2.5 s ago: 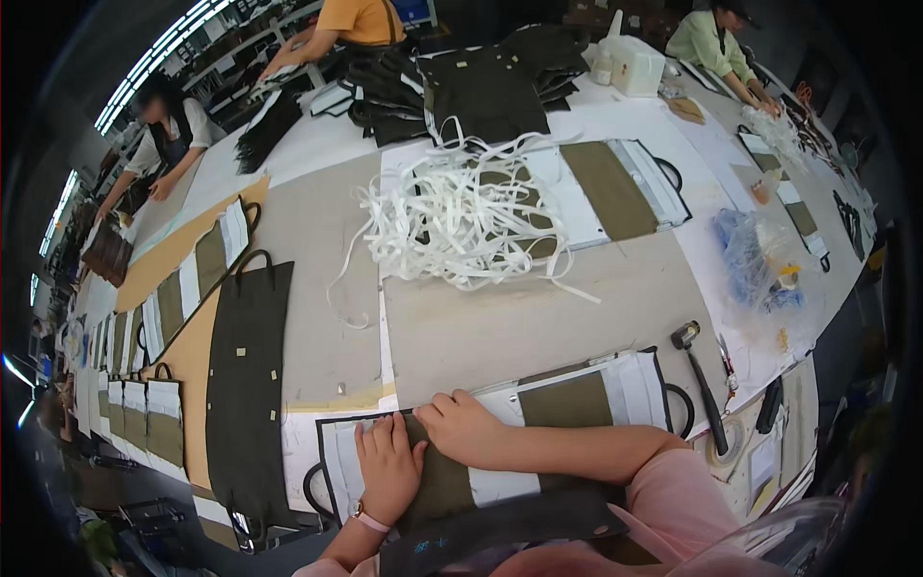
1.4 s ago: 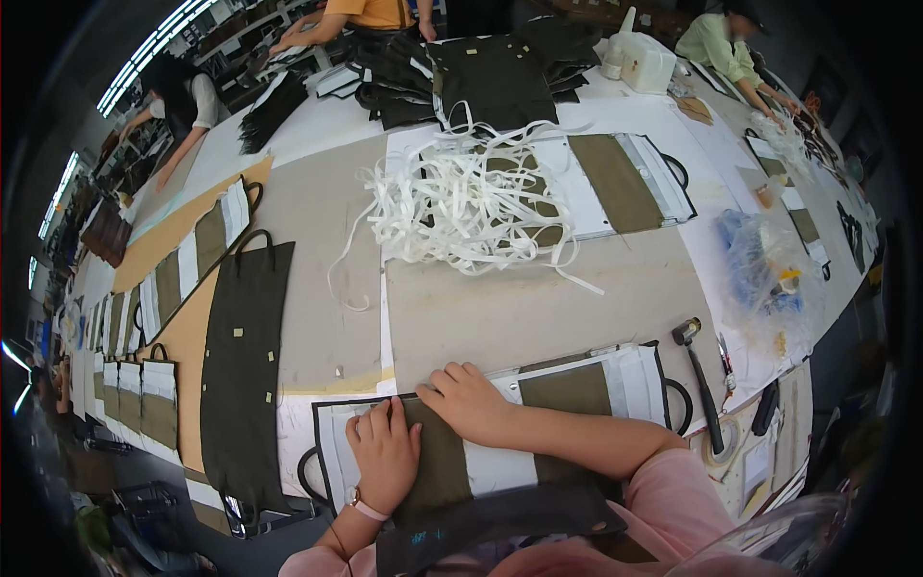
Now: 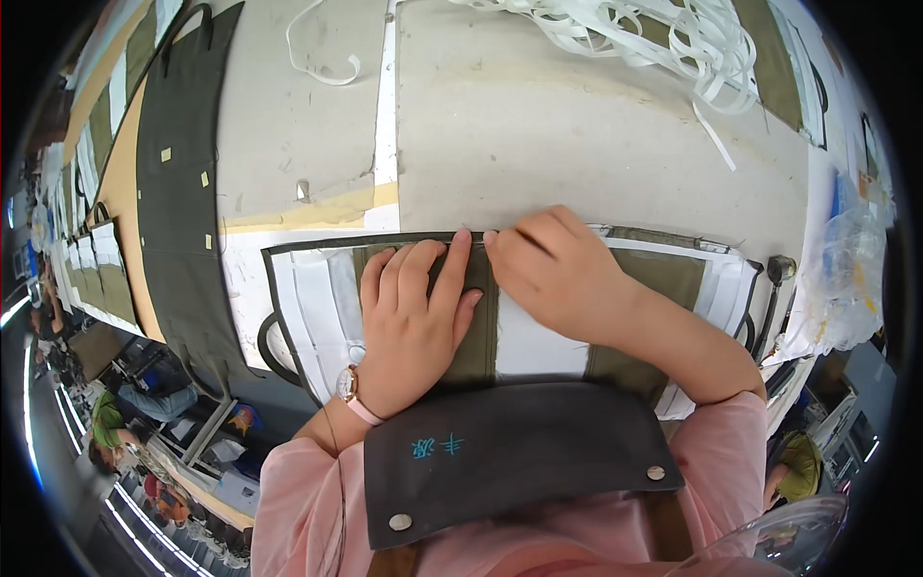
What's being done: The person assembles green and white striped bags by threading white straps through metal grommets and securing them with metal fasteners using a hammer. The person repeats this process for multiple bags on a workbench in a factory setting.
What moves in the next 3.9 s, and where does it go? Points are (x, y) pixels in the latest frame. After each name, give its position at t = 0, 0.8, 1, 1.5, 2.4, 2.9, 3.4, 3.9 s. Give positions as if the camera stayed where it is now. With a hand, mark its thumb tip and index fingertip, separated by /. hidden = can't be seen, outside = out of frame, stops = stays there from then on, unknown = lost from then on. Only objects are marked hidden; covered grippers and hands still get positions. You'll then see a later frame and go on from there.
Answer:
left hand: (465, 294)/(462, 237) (487, 296)/(501, 244) (487, 297)/(495, 242) (485, 281)/(500, 245) (517, 287)/(508, 228) (521, 283)/(521, 226) (508, 287)/(519, 235) (519, 275)/(550, 237)
right hand: (509, 265)/(500, 252) (541, 260)/(538, 249) (537, 263)/(536, 254) (554, 266)/(546, 249) (577, 272)/(567, 253) (585, 236)/(590, 231) (589, 269)/(594, 261) (610, 251)/(611, 232)

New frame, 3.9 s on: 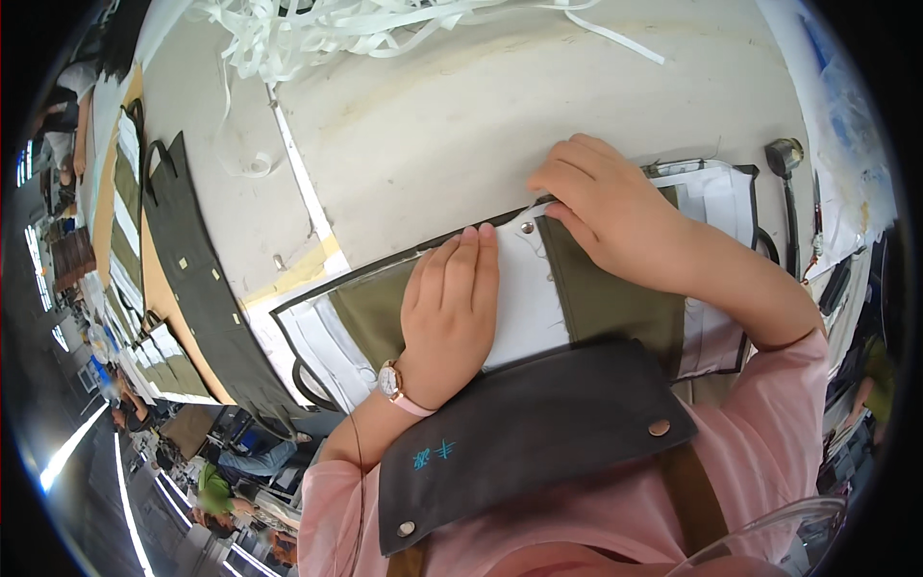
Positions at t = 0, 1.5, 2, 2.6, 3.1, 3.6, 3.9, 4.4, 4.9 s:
left hand: (482, 270)/(489, 226) (533, 277)/(563, 229) (533, 267)/(552, 228) (530, 263)/(545, 220) (539, 265)/(554, 219) (536, 280)/(549, 227) (550, 279)/(560, 225) (551, 280)/(555, 223) (546, 286)/(548, 225)
right hand: (555, 216)/(545, 198) (603, 214)/(605, 197) (581, 231)/(586, 216) (589, 218)/(580, 195) (592, 221)/(590, 208) (612, 228)/(605, 215) (609, 224)/(603, 208) (641, 223)/(632, 200) (626, 223)/(628, 194)

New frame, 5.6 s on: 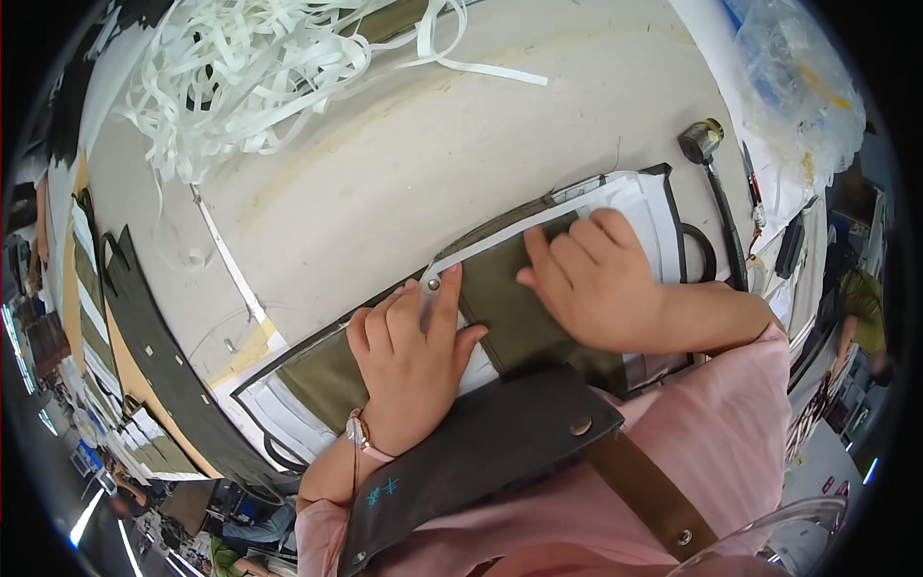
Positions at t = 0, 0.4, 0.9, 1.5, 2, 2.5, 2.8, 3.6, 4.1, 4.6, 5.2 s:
left hand: (476, 331)/(451, 273) (477, 331)/(438, 275) (491, 335)/(453, 263) (489, 322)/(459, 256) (457, 313)/(449, 261) (445, 302)/(452, 262) (432, 300)/(440, 264) (438, 296)/(454, 262) (478, 300)/(478, 257) (495, 290)/(482, 246) (513, 288)/(517, 233)
right hand: (536, 276)/(528, 234) (553, 260)/(544, 240) (547, 246)/(540, 226) (529, 265)/(497, 244) (477, 249)/(449, 243) (488, 257)/(469, 250) (502, 276)/(490, 265) (531, 258)/(520, 247) (545, 258)/(543, 245) (531, 254)/(537, 243) (565, 221)/(555, 214)

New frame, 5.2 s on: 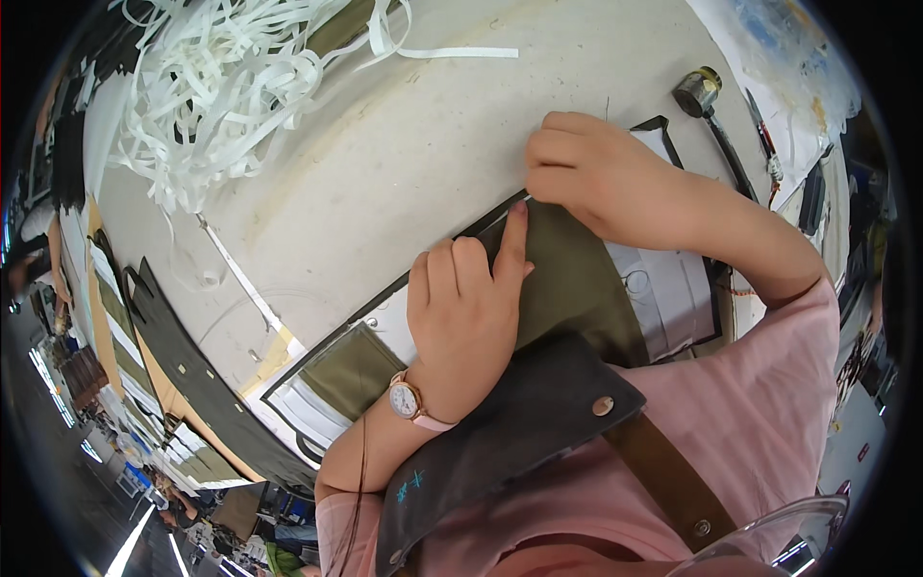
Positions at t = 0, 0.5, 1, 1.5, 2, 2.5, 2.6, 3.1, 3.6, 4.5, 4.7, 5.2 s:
green and white striped bag panel with dark back: (461, 325) (462, 326) (464, 318) (464, 318) (462, 318) (465, 315) (464, 315) (462, 315) (459, 310) (464, 310) (463, 305) (461, 318)
left hand: (519, 271)/(513, 215) (497, 274)/(496, 223) (534, 259)/(545, 201) (528, 265)/(532, 205) (515, 253)/(528, 198) (509, 245)/(551, 198) (521, 242)/(561, 193) (521, 235)/(551, 183) (521, 227)/(559, 181) (542, 209)/(594, 164) stops
right hand: (563, 196)/(549, 190) (571, 217)/(562, 202) (572, 176)/(572, 171) (590, 206)/(575, 189) (587, 203)/(558, 190) (592, 158)/(588, 150) (586, 159)/(586, 154) (610, 199)/(602, 185) (621, 195)/(611, 175) (643, 182)/(633, 154) (647, 184)/(636, 155) (631, 191)/(627, 161)

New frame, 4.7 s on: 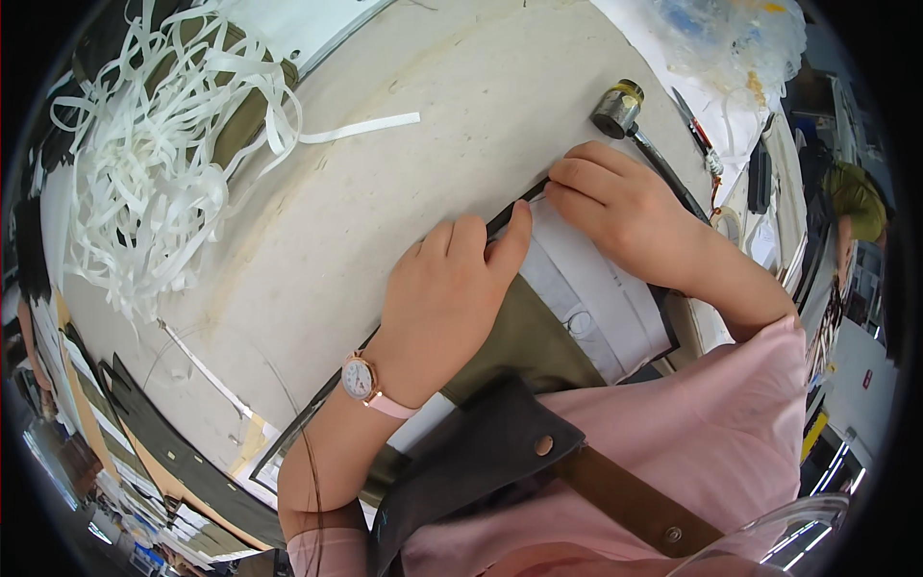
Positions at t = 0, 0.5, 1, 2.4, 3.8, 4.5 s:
green and white striped bag panel with dark back: (407, 382) (409, 392) outside (413, 483) (389, 477) (374, 505)
hammer with black handle: (660, 164) (660, 164) (655, 160) (573, 308) (320, 465) (329, 435)
left hand: (474, 263)/(524, 209) (469, 265)/(521, 214) outside (367, 412)/(358, 412) (375, 439)/(342, 418) (337, 466)/(305, 450)
right hand: (576, 220)/(559, 194) (560, 230)/(551, 201) (639, 143)/(649, 118) (574, 211)/(617, 222) (337, 395)/(402, 360) (347, 394)/(384, 365)

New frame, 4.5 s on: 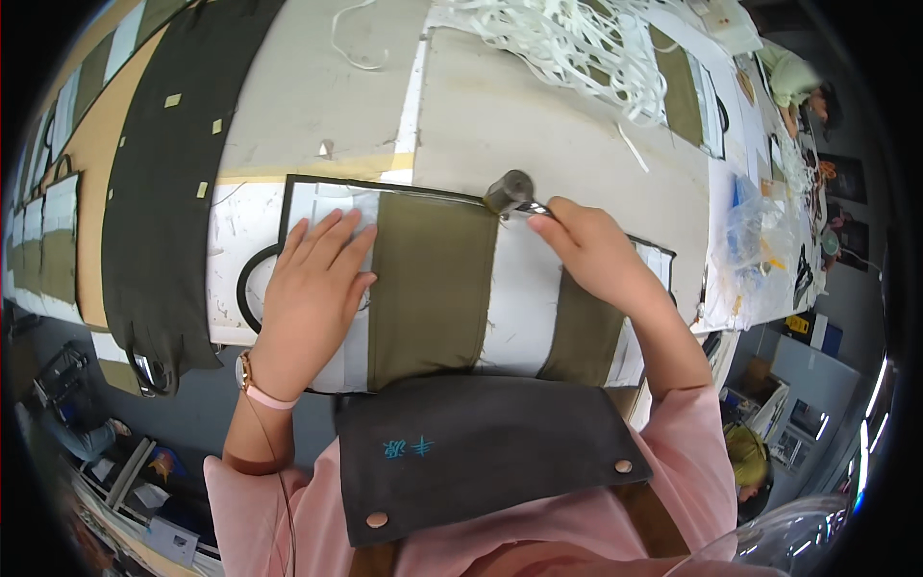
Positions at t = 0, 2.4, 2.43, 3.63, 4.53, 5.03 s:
green and white striped bag panel with dark back: (522, 296) (550, 295) (605, 341) (527, 251) (507, 260) (190, 202)
hammer with black handle: (549, 216) (699, 279) stops
left hand: (368, 278)/(377, 231) (721, 360)/(771, 288) (658, 353)/(718, 290) (413, 197)/(417, 140) (231, 285)/(244, 273) (122, 382)/(128, 368)
right hand: (530, 219)/(559, 230) (687, 239)/(661, 214) (694, 243)/(670, 217) (586, 218)/(611, 182) (679, 273)/(680, 254) outside

